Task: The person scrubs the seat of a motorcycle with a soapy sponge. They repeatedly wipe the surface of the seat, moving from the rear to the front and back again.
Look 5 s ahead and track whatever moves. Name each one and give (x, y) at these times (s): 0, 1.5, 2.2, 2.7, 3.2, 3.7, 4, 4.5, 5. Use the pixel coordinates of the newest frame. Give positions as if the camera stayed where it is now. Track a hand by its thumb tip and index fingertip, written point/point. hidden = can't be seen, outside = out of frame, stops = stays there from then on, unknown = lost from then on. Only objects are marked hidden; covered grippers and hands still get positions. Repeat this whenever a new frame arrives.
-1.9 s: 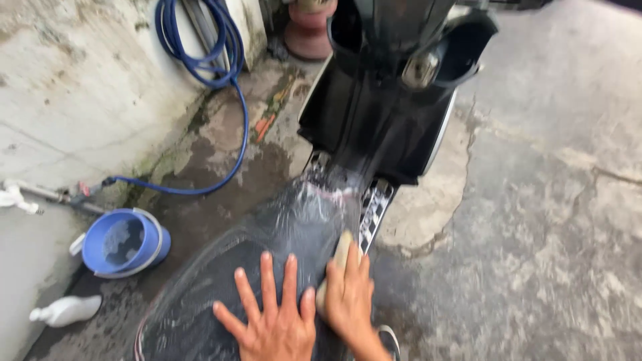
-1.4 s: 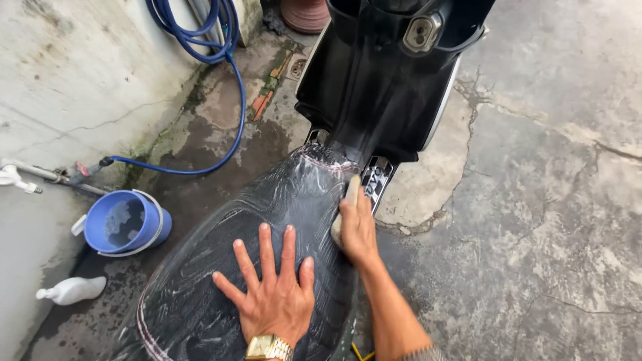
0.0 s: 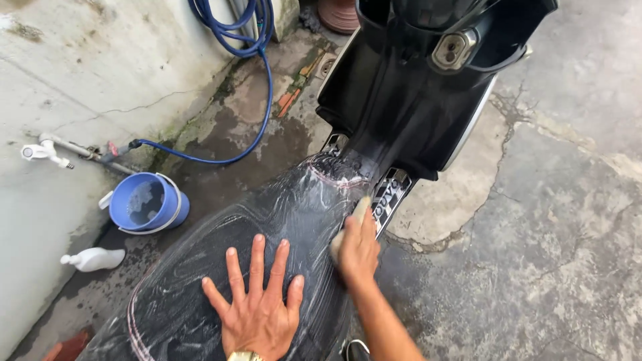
beige sponge: (350, 229) (265, 301) (250, 241) (220, 230) (281, 205) (304, 234) (312, 300) outside outside
left hand: (298, 283)/(281, 247) outside/(189, 347) outside/(187, 341) outside/(193, 339) outside/(193, 338) outside/(187, 344) outside/(195, 346) outside/(201, 343) outside/(200, 343)
right hand: (347, 235)/(362, 214) (242, 308)/(264, 269) (233, 253)/(243, 219) (185, 222)/(213, 219) (260, 203)/(269, 189) (291, 247)/(303, 214) (308, 307)/(323, 285) outside/(327, 360) outside

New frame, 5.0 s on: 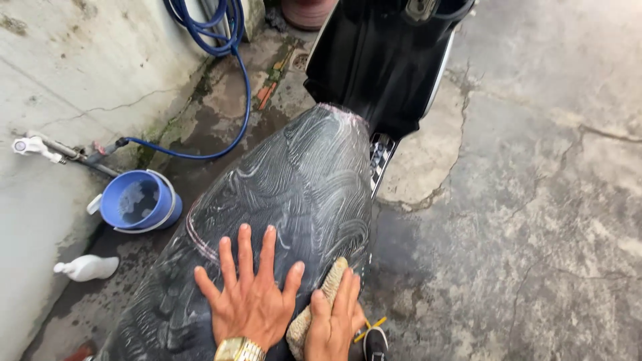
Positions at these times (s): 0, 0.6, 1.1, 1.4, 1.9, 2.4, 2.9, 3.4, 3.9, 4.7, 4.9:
beige sponge: (317, 306) (320, 277) (339, 209) (338, 207) (290, 229) (280, 169) (212, 215) (188, 229) (251, 247) (237, 297) outside
left hand: (299, 266)/(270, 227) (294, 263)/(268, 227) (291, 262)/(267, 225) (286, 259)/(261, 224) (267, 262)/(240, 229) (198, 334)/(124, 326) (189, 334)/(113, 332) (187, 337)/(117, 333) (185, 339)/(122, 332) outside outside
right hand: (329, 283)/(350, 261) (322, 258)/(337, 232) (332, 212)/(335, 201) (326, 204)/(331, 187) (291, 230)/(264, 213) (271, 208)/(266, 203) (209, 220)/(197, 201) (139, 237)/(163, 228) (259, 265)/(238, 237) (225, 310)/(217, 274) outside

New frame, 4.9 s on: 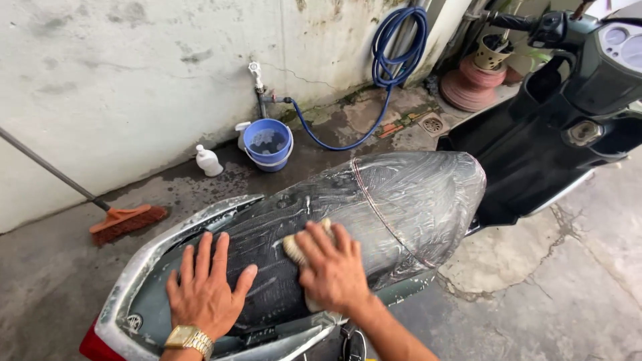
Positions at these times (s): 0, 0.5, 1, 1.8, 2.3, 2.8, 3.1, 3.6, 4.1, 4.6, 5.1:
beige sponge: (308, 255) (314, 207) (304, 240) (282, 252) (287, 216) (235, 247) (236, 241) (236, 257) (265, 225) (302, 246) (337, 188)
left hand: (253, 270)/(223, 235) (242, 264)/(223, 233) (323, 266)/(309, 225) (307, 263)/(288, 222) (305, 217)/(295, 193) (256, 246)/(237, 222) (255, 245)/(234, 216) (258, 255)/(230, 230) (299, 234)/(269, 206) (244, 265)/(218, 244) (196, 294)/(170, 286)
right hand: (312, 257)/(308, 231) (295, 225)/(306, 196) (317, 233)/(320, 215) (340, 232)/(348, 208) (334, 231)/(349, 207) (335, 230)/(350, 205) (336, 231)/(350, 206) (335, 229)/(350, 204) (335, 231)/(349, 207) (297, 296)/(279, 245) (314, 196)/(324, 177)

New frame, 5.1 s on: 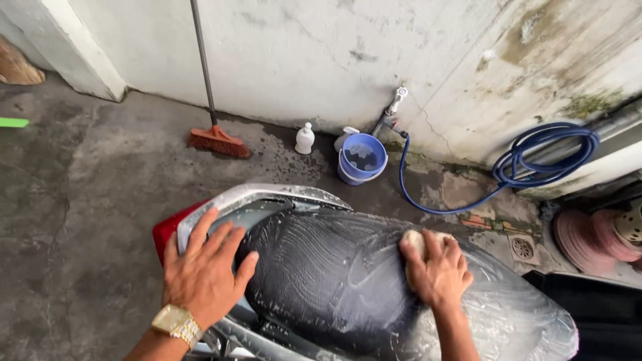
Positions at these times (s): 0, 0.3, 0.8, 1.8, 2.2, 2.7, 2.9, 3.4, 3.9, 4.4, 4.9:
beige sponge: (423, 253) (441, 258) (365, 240) (409, 322) (353, 322) outside (410, 355) (446, 349) (320, 275) (384, 298) (316, 262)
left hand: (254, 254)/(239, 230) (253, 252)/(239, 232) (250, 254)/(234, 234) (242, 264)/(253, 231) (241, 259)/(252, 230) (247, 255)/(255, 229) (248, 263)/(254, 230) (251, 258)/(256, 230) (247, 264)/(258, 234) (229, 246)/(255, 214) (227, 238)/(249, 224)
right hand: (398, 245)/(415, 233) (417, 251)/(435, 244) (362, 242)/(373, 218) (396, 309)/(411, 311) (346, 323)/(378, 318) outside (405, 352)/(433, 353) (425, 331)/(451, 336) (315, 281)/(341, 261) (360, 271)/(382, 282) (301, 262)/(310, 254)

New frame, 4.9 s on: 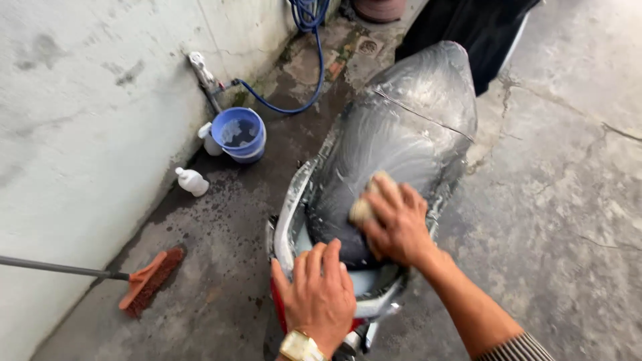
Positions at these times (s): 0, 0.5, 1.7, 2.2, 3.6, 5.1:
beige sponge: (373, 201) (399, 269) (391, 285) (395, 224) (307, 280) (402, 184)
left hand: (340, 268)/(335, 244) (344, 270)/(336, 249) (338, 268)/(335, 247) (330, 262)/(307, 234) (268, 246)/(269, 225) (295, 255)/(293, 222)
right hand: (368, 213)/(364, 203) (398, 257)/(408, 238) (383, 288)/(398, 256) (373, 232)/(386, 211) (290, 303)/(294, 272) (375, 196)/(384, 178)

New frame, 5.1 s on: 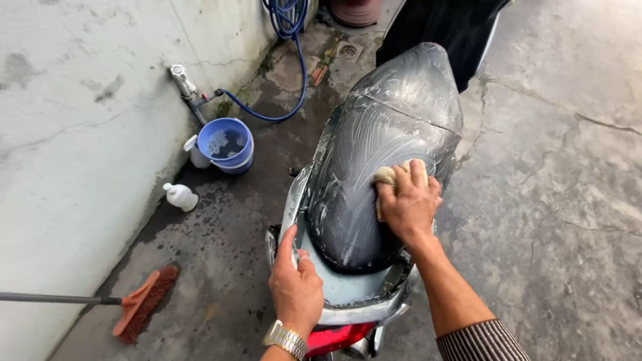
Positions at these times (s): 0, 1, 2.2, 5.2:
beige sponge: (397, 179) (386, 199) (393, 227) (354, 183)
left hand: (297, 259)/(292, 225) (296, 251)/(300, 232) (393, 265)/(416, 220) (382, 200)/(368, 166)
right hand: (371, 194)/(379, 175) (377, 224)/(382, 199) (397, 264)/(416, 232) unknown

